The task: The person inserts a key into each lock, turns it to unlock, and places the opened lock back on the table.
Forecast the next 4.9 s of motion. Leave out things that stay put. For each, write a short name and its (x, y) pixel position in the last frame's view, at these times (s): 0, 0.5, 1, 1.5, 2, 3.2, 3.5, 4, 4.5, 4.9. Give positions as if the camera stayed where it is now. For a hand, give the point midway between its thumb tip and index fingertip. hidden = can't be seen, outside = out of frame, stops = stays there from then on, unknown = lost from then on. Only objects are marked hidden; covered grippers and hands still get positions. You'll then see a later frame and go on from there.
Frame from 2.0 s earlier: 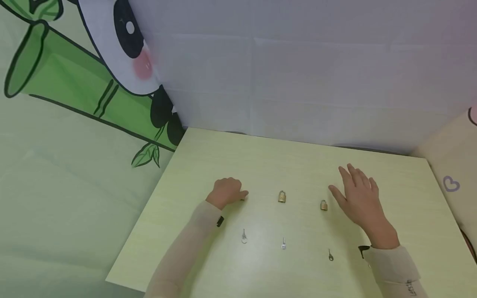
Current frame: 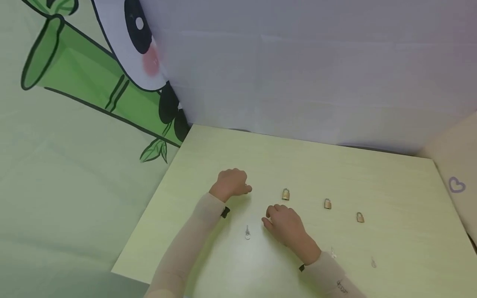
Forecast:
silver key with ring: (247, 233) (247, 233) (242, 230) (240, 227) (243, 216) (245, 204) (246, 202) stops
right hand: (260, 219) (245, 231) (239, 235) (237, 228) (239, 219) (240, 209) (241, 206) (242, 202) stops

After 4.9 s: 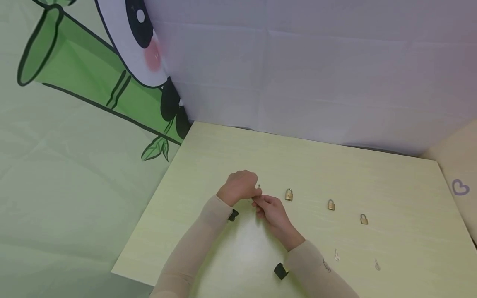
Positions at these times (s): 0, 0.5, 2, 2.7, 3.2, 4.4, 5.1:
large brass padlock: (258, 188) (255, 187) (253, 198) hidden hidden hidden hidden
silver key with ring: (253, 199) (252, 198) (251, 209) hidden hidden hidden hidden
left hand: (247, 190) (245, 190) (244, 198) (251, 195) (267, 193) (282, 197) (284, 195)
right hand: (246, 199) (253, 201) (278, 202) (298, 203) (307, 207) (315, 214) (299, 227)

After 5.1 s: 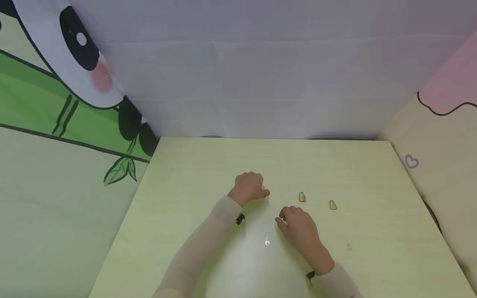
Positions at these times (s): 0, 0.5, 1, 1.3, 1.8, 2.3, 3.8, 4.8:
silver key: (268, 241) (268, 241) (267, 240) (266, 239) (265, 238) (262, 231) (260, 206) (261, 201)
right hand: (273, 219) (265, 240) (263, 242) (263, 241) (261, 241) (258, 232) (256, 207) (256, 202)

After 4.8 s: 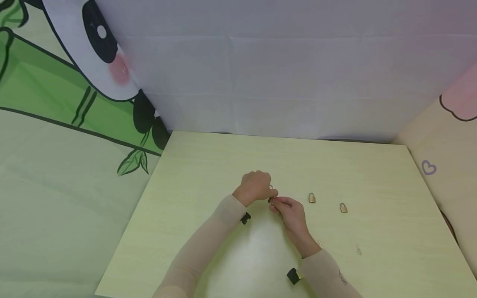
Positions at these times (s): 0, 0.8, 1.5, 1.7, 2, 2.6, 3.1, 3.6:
medium brass padlock: (271, 189) (272, 187) (270, 186) (270, 187) (269, 189) (267, 195) (269, 199) (273, 198)
silver key: (271, 200) (269, 200) (267, 199) (264, 199) (260, 200) hidden hidden hidden
left hand: (262, 192) (263, 190) (260, 190) (260, 191) (259, 193) (256, 196) (256, 199) (259, 197)
right hand: (265, 201) (263, 201) (264, 201) (269, 199) (275, 197) (279, 199) (274, 200) (274, 198)

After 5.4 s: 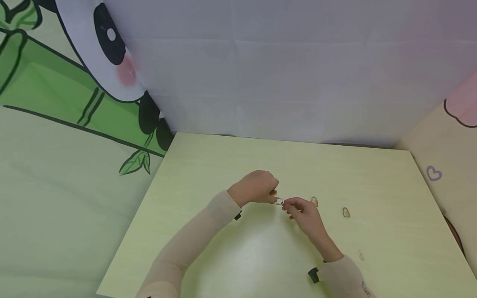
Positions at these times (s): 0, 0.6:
medium brass padlock: (276, 197) (270, 205)
left hand: (263, 195) (256, 205)
right hand: (277, 204) (272, 214)

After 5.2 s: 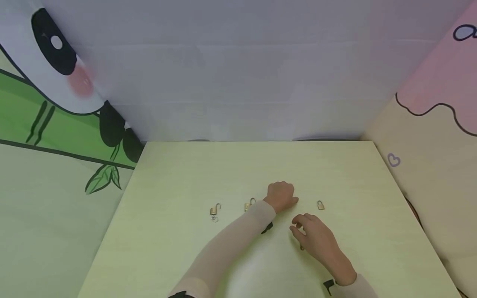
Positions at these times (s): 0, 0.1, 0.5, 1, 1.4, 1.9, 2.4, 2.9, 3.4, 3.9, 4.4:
small silver key: (302, 248) (302, 248) (302, 248) (302, 248) (302, 248) (302, 248) (300, 244) (299, 243) (293, 237) (284, 226) (279, 208)
left hand: (284, 198) (284, 198) (282, 198) (278, 195) (275, 193) (273, 192) (272, 189) (270, 187) (268, 187) stops
right hand: (285, 226) (285, 227) (288, 226) (291, 228) (295, 234) (297, 247) (297, 248) (295, 246) (287, 239) (278, 225) (275, 207)

